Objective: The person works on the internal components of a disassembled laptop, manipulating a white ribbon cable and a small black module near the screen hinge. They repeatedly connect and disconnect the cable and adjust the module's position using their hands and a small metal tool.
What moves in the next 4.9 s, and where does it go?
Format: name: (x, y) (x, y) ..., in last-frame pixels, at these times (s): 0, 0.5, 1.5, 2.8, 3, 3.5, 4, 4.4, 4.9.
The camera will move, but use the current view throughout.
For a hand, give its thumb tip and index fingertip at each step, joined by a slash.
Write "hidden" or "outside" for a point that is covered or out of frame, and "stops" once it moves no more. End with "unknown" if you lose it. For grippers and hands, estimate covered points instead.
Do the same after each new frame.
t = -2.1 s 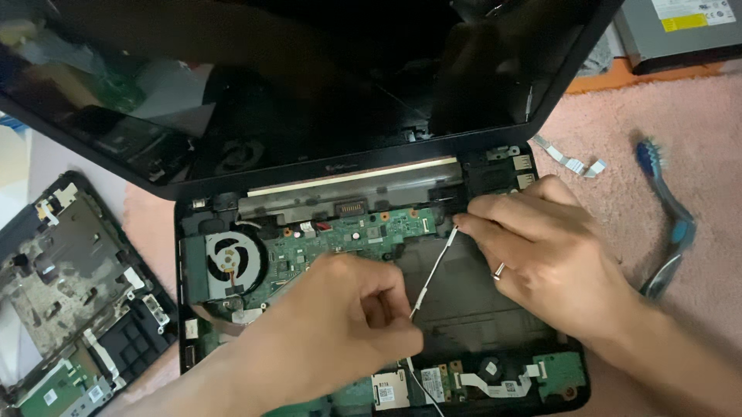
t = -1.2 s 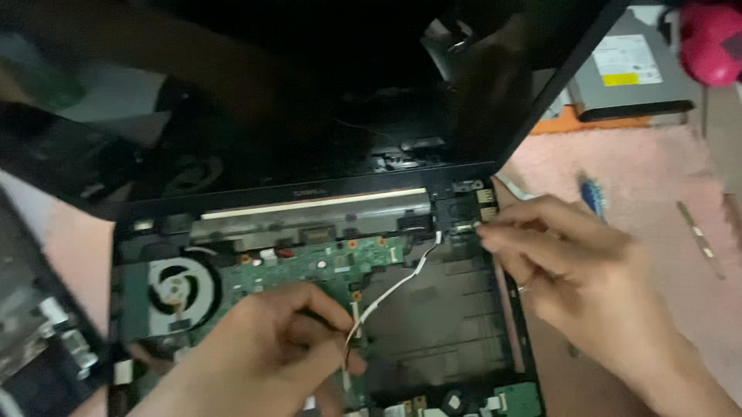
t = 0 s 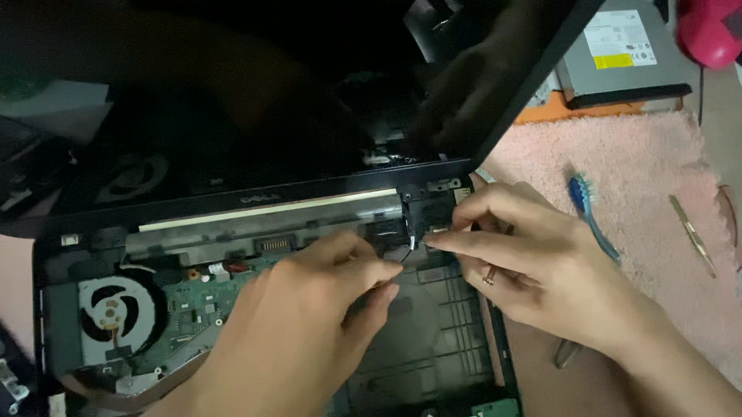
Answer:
thin white and black cable: (403, 259) (394, 280) (399, 252) (417, 242) (418, 242) (412, 250) (420, 245) stops
small metal screwdriver: (490, 273) (488, 278) (477, 291) (466, 309) (466, 313) (477, 299) (479, 309) (493, 307) (474, 319)
left hand: (385, 298)/(395, 277) (383, 297)/(401, 277) (383, 256)/(384, 252) (360, 241)/(376, 263) (368, 232)/(375, 256) (371, 236)/(386, 238) (381, 243)/(380, 263) (370, 229)/(373, 266) (376, 227)/(375, 265)
right hand: (464, 256)/(432, 242) (465, 262)/(429, 249) (447, 279)/(417, 252) (436, 284)/(425, 268) (459, 282)/(423, 263) (455, 282)/(428, 263) (456, 286)/(428, 267) (455, 285)/(432, 262) (452, 282)/(421, 261)

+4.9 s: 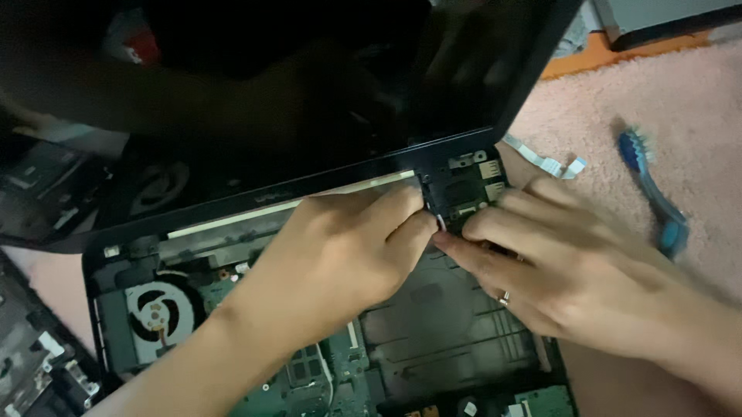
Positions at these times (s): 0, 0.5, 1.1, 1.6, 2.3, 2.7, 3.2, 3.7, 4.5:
thin white and black cable: (442, 224) (439, 222) (441, 222) (413, 231) (403, 229) (392, 238) (409, 265) (407, 265) (393, 355)
small metal screwdriver: (506, 298) (483, 305) (482, 310) (489, 309) (473, 300) (481, 300) (481, 299) (564, 255) (507, 225)
left hand: (390, 208)/(391, 248) (340, 255)/(392, 255) (355, 272)/(390, 263) (386, 247)/(368, 271) (385, 244)/(374, 262) (374, 261)/(379, 261) (400, 300)/(406, 290) (399, 309)/(385, 318) (420, 290)/(422, 238)
right hand: (479, 259)/(442, 240) (480, 251)/(448, 230) (492, 264)/(435, 234) (496, 270)/(432, 226) (469, 278)/(424, 226) (490, 256)/(422, 229) (499, 272)/(421, 232) (508, 215)/(494, 199) (453, 224)/(451, 209)

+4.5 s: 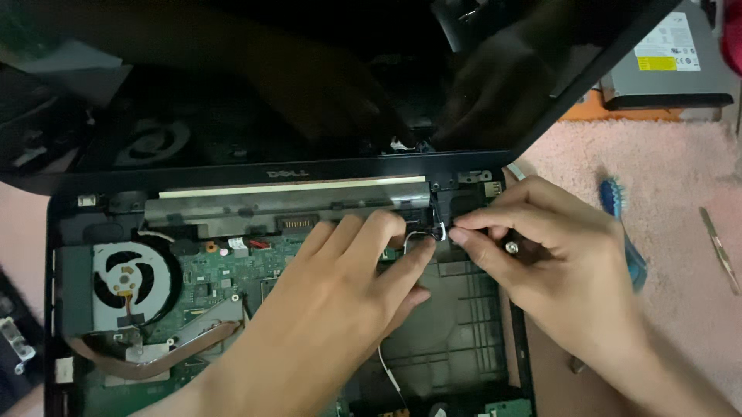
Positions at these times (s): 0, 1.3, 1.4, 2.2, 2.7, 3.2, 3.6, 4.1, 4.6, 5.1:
thin white and black cable: (381, 354) (383, 356) (383, 361) (391, 371) (385, 367) (377, 336) (378, 344) (375, 337) (377, 347) (399, 264)
small metal screwdriver: (509, 244) (517, 243) (518, 249) (565, 253) (528, 260) (510, 240) (504, 225) (510, 238) (480, 284) (473, 280)
left hand: (414, 295)/(426, 243) (413, 286)/(429, 239) (399, 284)/(428, 240) (425, 268)/(441, 243) (427, 299)/(431, 233) (369, 261)/(415, 239) (360, 269)/(412, 243) (407, 268)/(392, 249) (416, 291)/(380, 268) (412, 293)/(364, 301)
right hand: (458, 235)/(459, 221) (450, 238)/(466, 241) (451, 240)/(459, 233) (490, 213)/(493, 207) (461, 231)/(467, 215) (451, 230)/(453, 225) (452, 234)/(479, 261) (457, 241)/(453, 225) (465, 235)/(437, 225) (448, 216)/(441, 233)

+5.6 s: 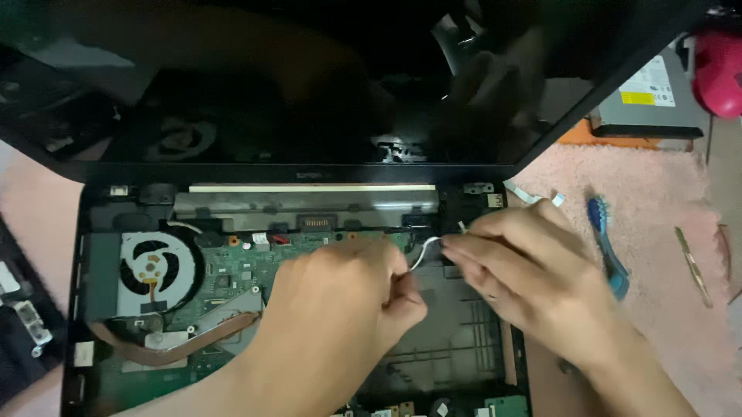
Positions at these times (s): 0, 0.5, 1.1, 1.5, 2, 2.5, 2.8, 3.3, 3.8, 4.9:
thin white and black cable: (417, 261) (424, 288) (539, 293) (543, 294) (560, 277) (565, 279) (561, 286) (532, 315) (516, 323) (520, 311)
small metal screwdriver: (492, 297) (493, 298) (499, 262) (498, 253) (517, 237) (519, 236) (513, 246) (498, 267) (488, 277) (492, 266)
left hand: (388, 283)/(375, 302) (403, 313)/(397, 309) (468, 341)/(455, 324) (414, 289)/(400, 270) (412, 273)/(409, 220) (428, 270)/(439, 205) (434, 268)/(436, 209) (372, 220)/(420, 222) (364, 237)/(434, 224) (394, 256)/(432, 222)
right hand: (453, 253)/(453, 241) (452, 251)/(458, 240) (473, 227)/(476, 228) (469, 230)/(474, 233) (485, 206)/(484, 211) (489, 206)/(488, 214) (485, 217)/(487, 222) (467, 242)/(470, 231) (461, 250)/(469, 258) (464, 236)/(469, 232)

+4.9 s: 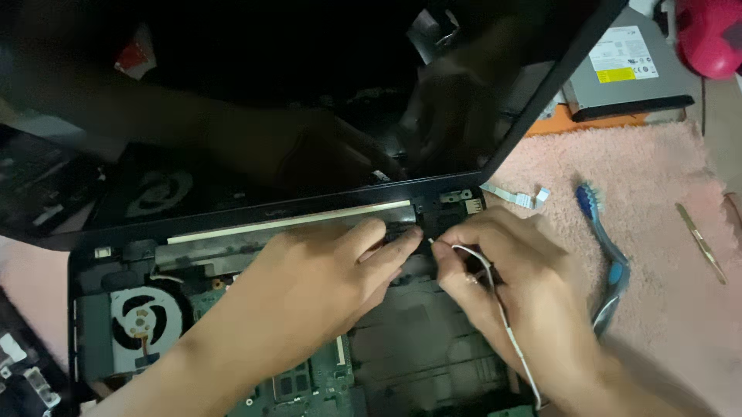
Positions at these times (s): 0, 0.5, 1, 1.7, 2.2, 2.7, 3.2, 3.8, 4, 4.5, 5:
thin white and black cable: (506, 322) (507, 324) (525, 308) (515, 320) (515, 332) (597, 239) (624, 248) (452, 300) (435, 302) (407, 306) (394, 309)
small metal screwdriver: (475, 276) (483, 288) (499, 290) (470, 284) (503, 280) (540, 275) (540, 275) (540, 275) (540, 275) (510, 228) (499, 216)
left hand: (378, 276)/(410, 238) (375, 278)/(414, 234) (336, 253)/(402, 232) (370, 244)/(390, 251) (392, 243)/(380, 260) (397, 256)/(388, 263) (399, 269)/(395, 269) (394, 314)/(446, 277) (429, 369)/(411, 360) (397, 372)/(397, 313) (383, 324)/(351, 345)
right hand: (440, 250)/(446, 244) (446, 250)/(445, 252) (453, 254)/(448, 251) (440, 262)/(440, 254) (444, 259)/(448, 287) (429, 253)/(423, 271) (424, 261)/(421, 282) outside/(445, 342) outside (571, 215)/(496, 225) (475, 212)/(453, 217)

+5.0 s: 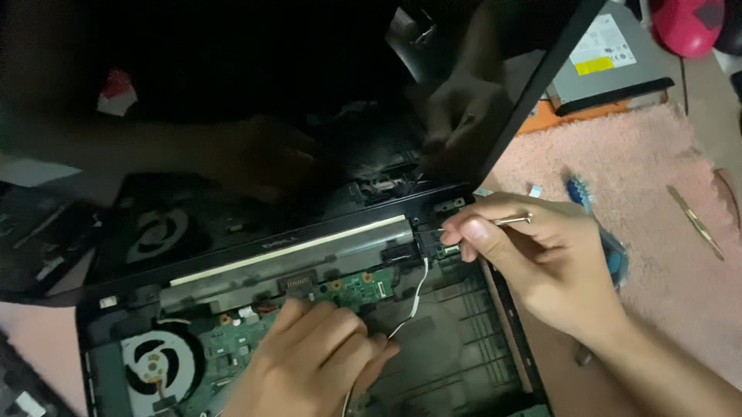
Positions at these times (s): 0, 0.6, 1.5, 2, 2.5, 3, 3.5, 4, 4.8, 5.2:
thin white and black cable: (400, 326) (398, 330) (395, 330) (397, 329) (391, 330) (389, 331) (389, 334) (389, 335) (380, 329) (354, 301)
small metal screwdriver: (493, 222) (487, 224) (475, 220) (483, 237) (479, 238) (504, 233) (498, 241) (499, 243) (494, 245) (497, 249)
left hand: (391, 341)/(361, 367) (391, 355)/(370, 367) (383, 348)/(350, 395) (379, 347)/(348, 393) (381, 352)/(349, 390) (377, 347)/(353, 383) (383, 347)/(340, 395) (381, 348)/(344, 391) (368, 337)/(341, 390) (341, 310)/(322, 354)
right hand: (468, 225)/(448, 231) (462, 221)/(447, 233) (456, 211)/(448, 218) (456, 229)/(446, 229) (451, 229)/(458, 242) (472, 234)/(456, 242) (464, 243)/(455, 247) (468, 247)/(458, 251) (461, 251)/(450, 252) (461, 251)/(447, 254)

